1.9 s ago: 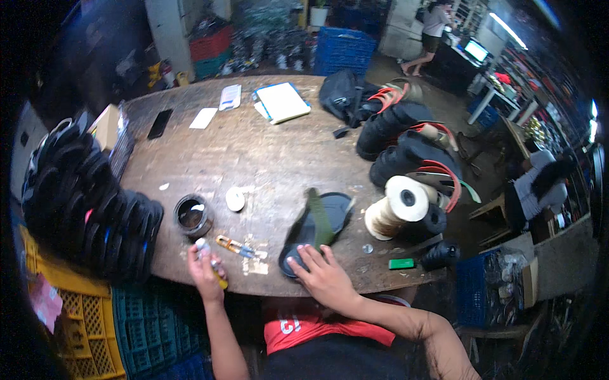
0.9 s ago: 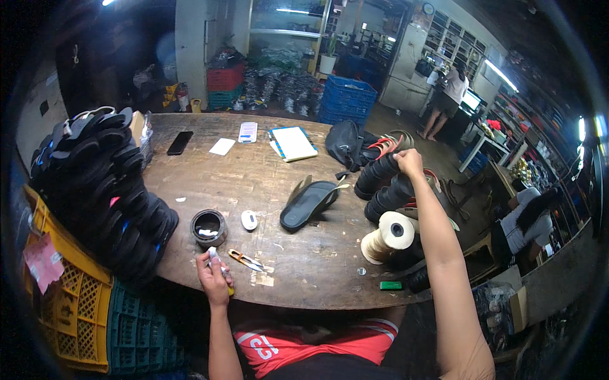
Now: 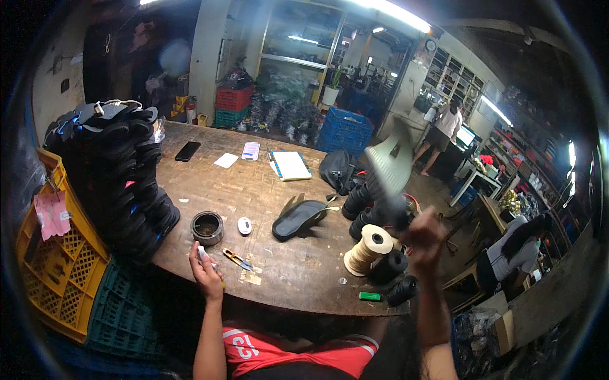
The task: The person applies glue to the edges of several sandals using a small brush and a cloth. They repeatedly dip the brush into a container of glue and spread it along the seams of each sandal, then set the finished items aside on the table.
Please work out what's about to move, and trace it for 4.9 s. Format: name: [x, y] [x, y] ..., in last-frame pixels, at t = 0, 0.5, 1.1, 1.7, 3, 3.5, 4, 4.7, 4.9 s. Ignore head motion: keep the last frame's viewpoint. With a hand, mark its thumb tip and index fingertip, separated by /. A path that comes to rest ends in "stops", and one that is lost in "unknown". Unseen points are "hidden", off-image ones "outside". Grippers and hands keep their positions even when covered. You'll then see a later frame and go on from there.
black sandal with olive green straps: [391, 180] [295, 295] [294, 299] [329, 342] [322, 338] [324, 340] [330, 348] [323, 312] [316, 284]
small yellow tool wrapped in white cloth: [203, 255] [270, 319] [256, 321] [291, 314] [296, 276] [202, 228] [205, 228] [279, 256] [267, 261]
left hand: [205, 257]/[199, 244] [272, 315]/[269, 312] [260, 313]/[257, 312] [294, 315]/[295, 311] [285, 279]/[288, 271] [194, 231]/[193, 231] [195, 232]/[194, 232] [277, 257]/[274, 254] [267, 261]/[263, 259]
right hand: [405, 240]/[403, 236] [295, 343]/[290, 336] [275, 266]/[281, 257] [333, 295]/[327, 304] [321, 301]/[308, 314] [312, 288]/[302, 309] [336, 329]/[330, 310] [322, 289]/[314, 299] [304, 269]/[299, 267]

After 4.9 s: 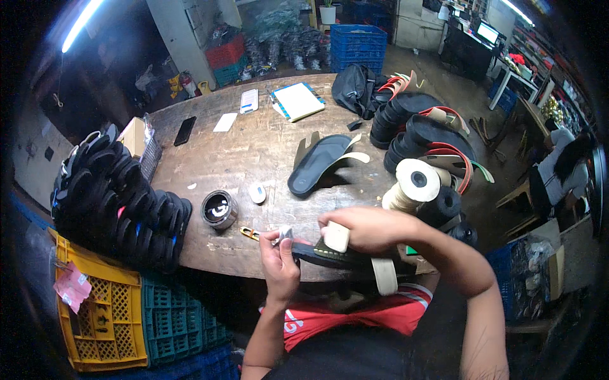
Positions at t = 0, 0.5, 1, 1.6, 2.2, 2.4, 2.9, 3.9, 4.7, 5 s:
black sandal with olive green straps: [344, 257] [334, 239] [342, 240] [339, 244] [341, 241] [339, 245] [339, 246] [339, 247] [339, 242] [340, 235]
small yellow tool wrapped in white cloth: [285, 235] [278, 242] [280, 266] [288, 259] [285, 254] [286, 260] [288, 257] [288, 251] [285, 259] [289, 259]
left hand: [284, 236]/[280, 233] [282, 245]/[277, 242] [278, 272]/[278, 264] [281, 270]/[282, 264] [277, 271]/[281, 257] [279, 273]/[283, 259] [282, 270]/[284, 258] [284, 270]/[287, 250] [280, 275]/[285, 254] [285, 270]/[290, 257]
right hand: [328, 238]/[324, 234] [314, 269]/[297, 247] [313, 264]/[314, 253] [305, 259]/[310, 260] [307, 260]/[305, 255] [303, 257]/[308, 260] [306, 260]/[306, 256] [308, 261]/[308, 255] [313, 262]/[311, 255] [319, 266]/[315, 255]

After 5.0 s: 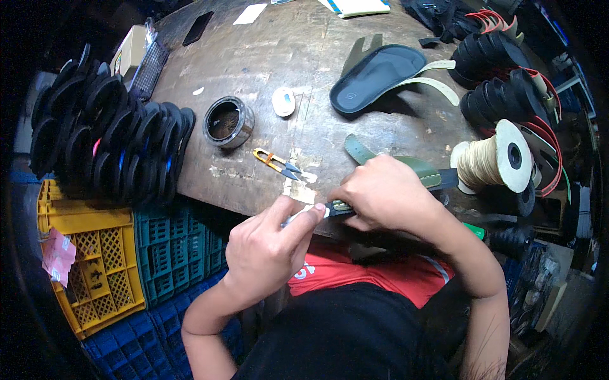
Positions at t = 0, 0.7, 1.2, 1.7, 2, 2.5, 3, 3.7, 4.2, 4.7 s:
left hand: [308, 226]/[318, 209] [301, 233]/[313, 210] [301, 230]/[311, 216] [302, 231]/[311, 219] [304, 231]/[315, 210] [307, 235]/[322, 218] [305, 235]/[318, 216] [296, 231]/[308, 216] [307, 237]/[318, 221] [310, 225]/[319, 212]

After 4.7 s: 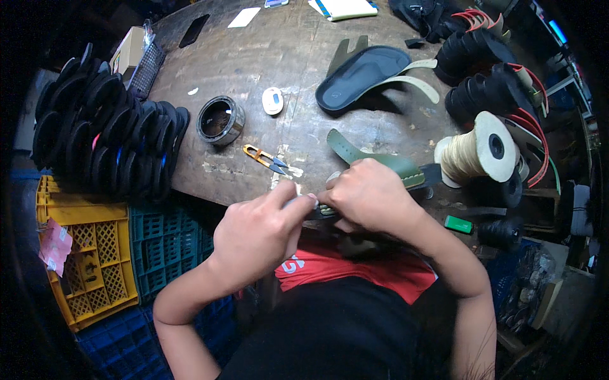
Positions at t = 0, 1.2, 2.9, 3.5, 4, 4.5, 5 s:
black sandal with olive green straps: [376, 180] [378, 187] [333, 179] [330, 183] [332, 187] [332, 183] [335, 182]
small yellow tool wrapped in white cloth: [312, 200] [285, 217] [296, 159] [299, 176] [284, 168] [205, 122] [218, 113]
left hand: [295, 216]/[303, 203] [289, 214]/[287, 210] [299, 160]/[308, 151] [300, 177]/[300, 164] [293, 173]/[285, 154] [201, 128]/[203, 122] [211, 115]/[213, 108]
right hand: [341, 220]/[341, 203] [347, 213]/[323, 176] [289, 247]/[328, 213] [333, 210]/[311, 175] [330, 222]/[306, 180] [311, 222]/[308, 194] [315, 224]/[312, 191]

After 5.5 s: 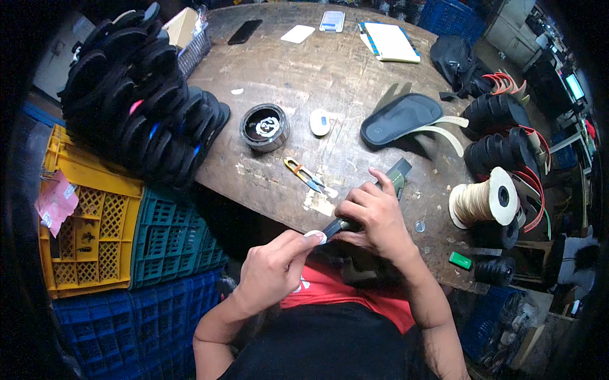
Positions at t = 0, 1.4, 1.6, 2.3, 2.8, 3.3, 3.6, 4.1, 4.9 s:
black sandal with olive green straps: [367, 201] [371, 203] [372, 203] [371, 204] [370, 204] [367, 207] [368, 207] [366, 207] [361, 212]
small yellow tool wrapped in white cloth: [315, 237] [320, 238] [318, 236] [315, 241] [323, 237] [316, 239] [320, 238] [323, 239] [314, 250]
left hand: [301, 250]/[317, 236] [308, 265]/[327, 235] [308, 264]/[326, 235] [307, 264]/[326, 235] [309, 260]/[327, 240] [309, 261]/[327, 235] [312, 259]/[332, 231] [311, 259]/[325, 241] [308, 261]/[321, 248]

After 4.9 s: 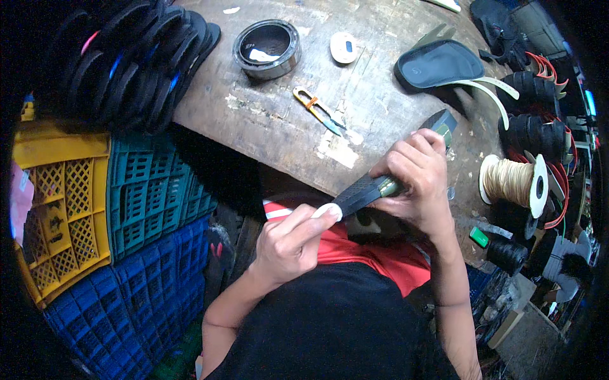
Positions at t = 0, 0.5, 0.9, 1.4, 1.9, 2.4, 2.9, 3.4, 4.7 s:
black sandal with olive green straps: [392, 169] [393, 168] [396, 165] [397, 166] [401, 205] [411, 273] [385, 265] [394, 261] [378, 249]
small yellow tool wrapped in white cloth: [327, 211] [327, 209] [324, 208] [330, 209] [324, 178] [433, 197] [428, 204] [388, 220] [375, 232]
left hand: [319, 222]/[338, 210] [317, 223]/[333, 210] [317, 219]/[334, 210] [322, 221]/[339, 210] [320, 187]/[314, 172] [417, 213]/[435, 198] [415, 211]/[422, 199] [372, 233]/[393, 222] [352, 256]/[374, 239]
right hand: [365, 196]/[384, 174] [367, 194]/[386, 172] [365, 195]/[383, 172] [365, 196]/[383, 171] [403, 216]/[413, 197] [397, 294]/[418, 302] [372, 274]/[405, 248] [379, 257]/[415, 214] [356, 255]/[386, 221]

